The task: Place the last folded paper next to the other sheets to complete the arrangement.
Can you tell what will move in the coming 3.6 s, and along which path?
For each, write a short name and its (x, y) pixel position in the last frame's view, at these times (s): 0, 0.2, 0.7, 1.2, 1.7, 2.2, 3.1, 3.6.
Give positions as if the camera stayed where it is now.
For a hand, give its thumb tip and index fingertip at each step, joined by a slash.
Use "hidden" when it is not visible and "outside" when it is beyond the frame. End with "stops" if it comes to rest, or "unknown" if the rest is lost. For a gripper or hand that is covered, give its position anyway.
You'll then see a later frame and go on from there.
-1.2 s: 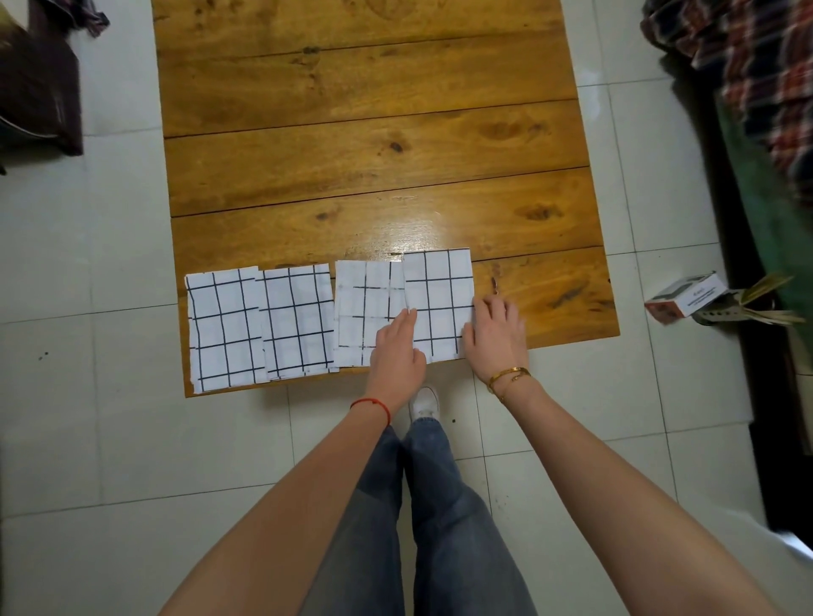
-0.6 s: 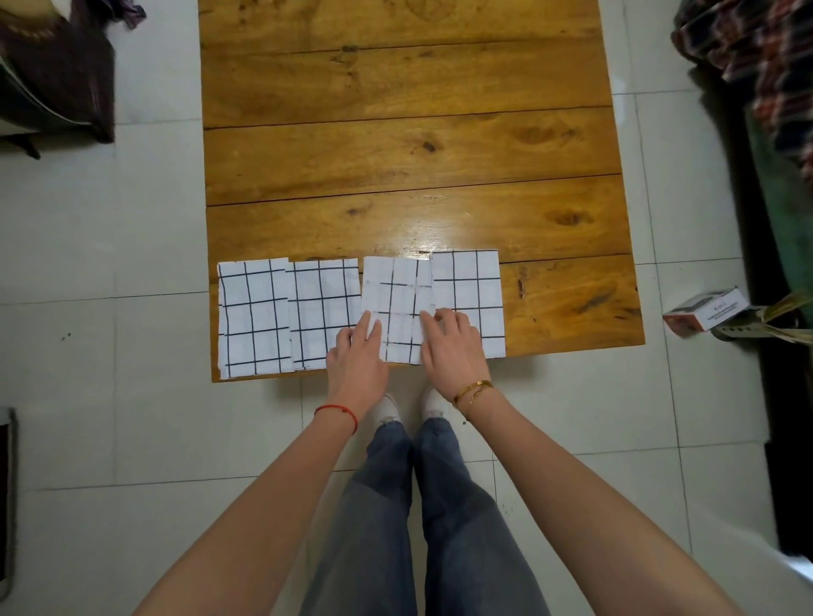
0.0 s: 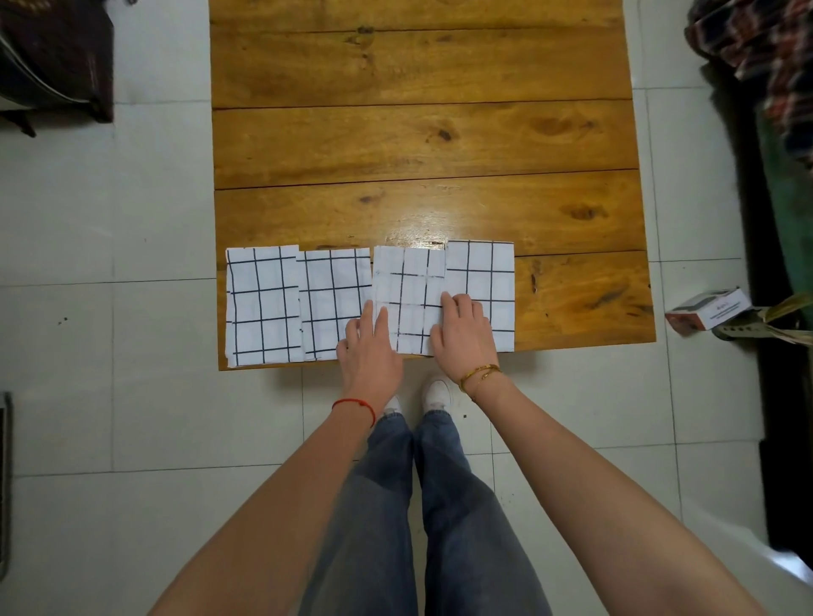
left hand: (390, 347)/(381, 303) (385, 346)/(380, 304) (311, 340)/(299, 299) (307, 337)/(299, 297) (271, 336)/(263, 297) (247, 344)/(234, 308) (244, 351)/(236, 316) (363, 331)/(361, 288)
right hand: (441, 327)/(447, 298) (439, 325)/(445, 299) (378, 324)/(378, 304) (385, 325)/(386, 305) (350, 323)/(347, 305) (306, 327)/(304, 303) (370, 326)/(376, 301) (478, 312)/(486, 289)

